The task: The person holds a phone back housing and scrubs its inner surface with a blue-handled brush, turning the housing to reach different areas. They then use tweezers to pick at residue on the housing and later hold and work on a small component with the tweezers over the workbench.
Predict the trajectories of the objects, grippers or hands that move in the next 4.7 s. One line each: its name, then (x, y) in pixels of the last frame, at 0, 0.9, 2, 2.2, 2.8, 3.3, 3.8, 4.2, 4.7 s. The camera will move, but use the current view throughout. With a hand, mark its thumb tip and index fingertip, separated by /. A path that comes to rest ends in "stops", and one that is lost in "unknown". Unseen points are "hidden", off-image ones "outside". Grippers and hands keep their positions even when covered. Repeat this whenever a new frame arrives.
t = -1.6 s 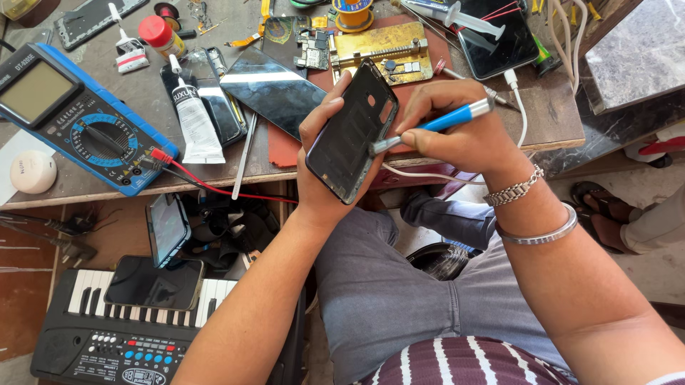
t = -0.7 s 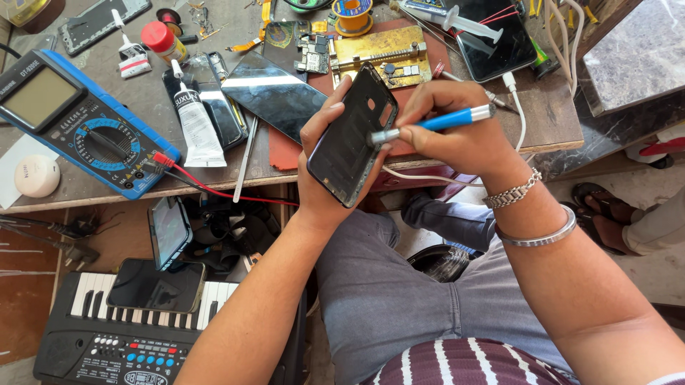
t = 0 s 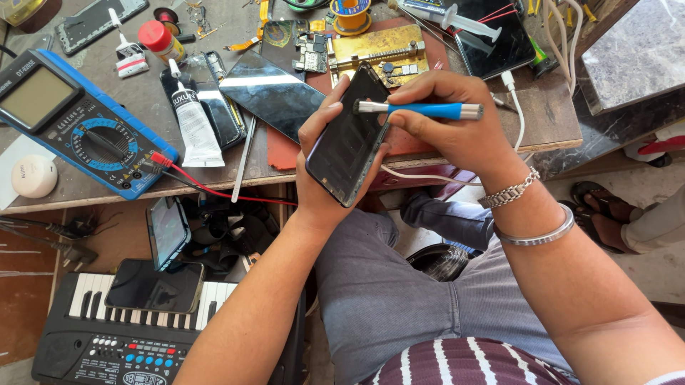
blue-handled brush tool: (422, 109) (424, 107) (418, 123) (424, 129) (417, 126) (420, 130) (419, 135) (415, 133) (415, 125)
right hand: (399, 119)/(402, 106) (398, 116)/(402, 103) (391, 137)/(389, 117) (389, 149)/(391, 131) (402, 145)/(388, 125) (400, 145)/(389, 132) (400, 151)/(391, 140) (397, 154)/(387, 138) (400, 143)/(389, 125)

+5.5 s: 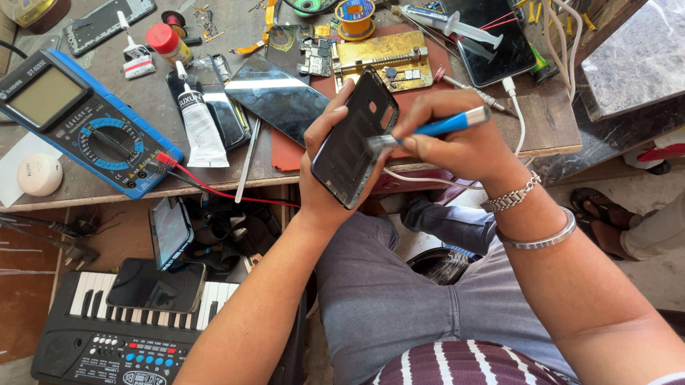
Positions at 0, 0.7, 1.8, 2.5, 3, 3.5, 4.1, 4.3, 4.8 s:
black phone back housing: (354, 139) (354, 138) (355, 139) (358, 139) (358, 139) (355, 138) (339, 132) (338, 131) (333, 130)
blue-handled brush tool: (431, 128) (430, 131) (412, 139) (408, 143) (418, 156) (420, 153) (421, 150) (413, 164) (415, 144)
left hand: (390, 152)/(344, 111) (391, 151)/(345, 111) (391, 152)/(345, 111) (392, 152)/(348, 113) (394, 167)/(347, 115) (392, 157)/(345, 112) (382, 142)/(322, 115) (379, 140)/(319, 117) (377, 133)/(314, 113)
right hand: (398, 138)/(393, 127) (398, 149)/(396, 137) (400, 155)/(384, 137) (397, 156)/(381, 138) (400, 181)/(389, 168) (402, 170)/(395, 158) (400, 152)/(393, 141) (399, 177)/(390, 164) (396, 150)/(387, 133)

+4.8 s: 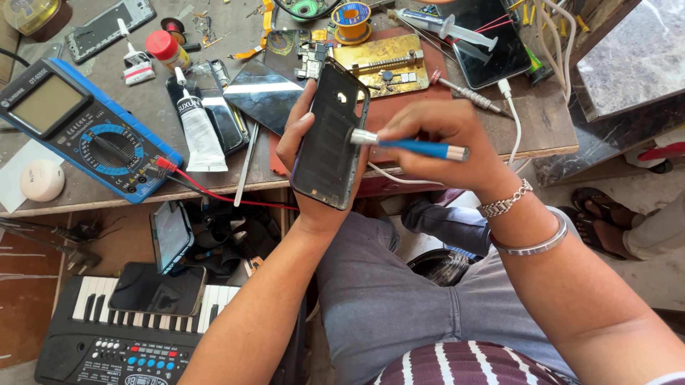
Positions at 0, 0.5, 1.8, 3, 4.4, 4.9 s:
black phone back housing: (331, 134) (332, 136) (338, 137) (346, 151) (350, 153) (353, 157)
blue-handled brush tool: (412, 147) (415, 156) (423, 141) (440, 97) (449, 125) (461, 120)
left hand: (374, 136)/(311, 117) (378, 145)/(312, 121) (376, 145)/(324, 124) (396, 162)/(325, 109) (397, 165)/(335, 102) (399, 167)/(338, 108)
right hand: (393, 153)/(384, 136) (396, 166)/(388, 151) (402, 148)/(396, 137) (416, 97)/(419, 88) (428, 131)/(434, 135) (435, 128)/(438, 132)

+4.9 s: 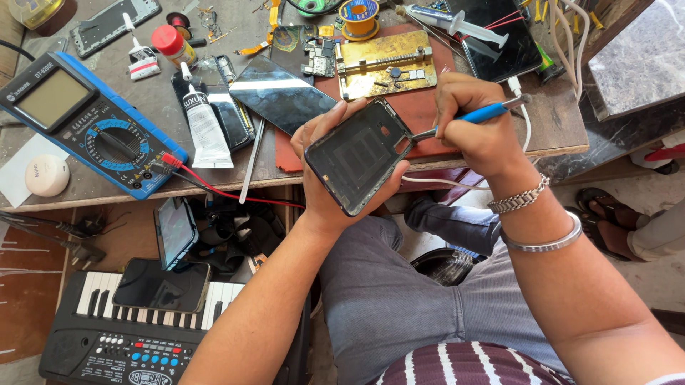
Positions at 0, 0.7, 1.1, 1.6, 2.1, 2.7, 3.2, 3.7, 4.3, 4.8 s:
black phone back housing: (360, 155) (363, 160) (364, 160) (366, 160) (365, 160) (365, 161) (359, 160) (357, 168) (360, 165) (345, 115)
blue-handled brush tool: (469, 119) (462, 127) (461, 122) (466, 113) (463, 119) (463, 118) (505, 71) (485, 96) (494, 107) (472, 108)
left hand: (405, 166)/(345, 105) (406, 169)/(351, 114) (407, 169)/(353, 118) (407, 168)/(354, 118) (407, 167)/(354, 121) (408, 168)/(354, 121) (419, 180)/(338, 134) (418, 197)/(334, 141) (419, 195)/(329, 139) (368, 161)/(332, 110)
right hand: (442, 127)/(445, 130) (439, 135)/(444, 134) (437, 125)/(442, 128) (442, 119)/(441, 121) (438, 125)/(441, 128) (439, 126)/(443, 129) (488, 56)/(478, 55) (460, 90)/(450, 92) (453, 114)/(458, 101) (422, 123)/(433, 102)

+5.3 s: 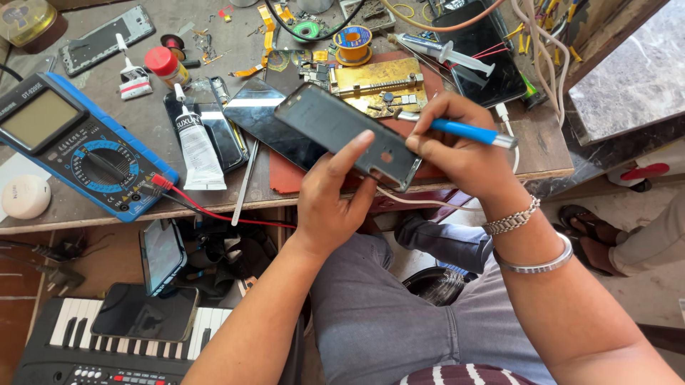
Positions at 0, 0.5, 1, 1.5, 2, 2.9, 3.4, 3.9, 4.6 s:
black phone back housing: (347, 136) (361, 150) (366, 156) (367, 156) (368, 158) (374, 159) stops
blue-handled brush tool: (458, 129) (490, 118) (483, 189) (475, 186) (436, 144) (460, 149) (432, 135) (420, 123) (416, 120)
left hand: (374, 175)/(364, 135) (396, 193)/(377, 166) (412, 206)/(383, 176) (415, 207)/(383, 178) (408, 207)/(384, 176) (408, 212)/(386, 177) stops
right hand: (414, 144)/(425, 131) (467, 99)/(453, 96) (450, 191)/(454, 180) (445, 188)/(445, 180) (413, 158)/(416, 143) (423, 159)/(429, 157) (403, 147)/(411, 134) (394, 132)/(398, 119) (391, 127)/(395, 115)

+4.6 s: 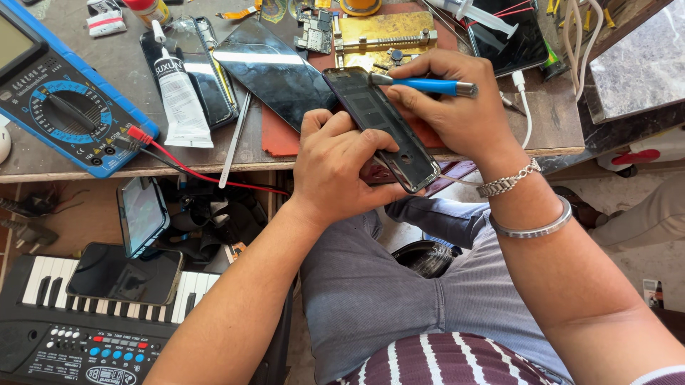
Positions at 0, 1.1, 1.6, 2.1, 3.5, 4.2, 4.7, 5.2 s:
blue-handled brush tool: (424, 84) (423, 77) (425, 83) (415, 77) (416, 80) (401, 83) (417, 76) (412, 80)
right hand: (396, 91)/(401, 78) (401, 82)/(405, 66) (405, 87)/(404, 72) (398, 90)/(399, 65) (417, 86)/(408, 69) (409, 90)/(399, 76) (418, 81)/(409, 62) (413, 87)/(406, 74)

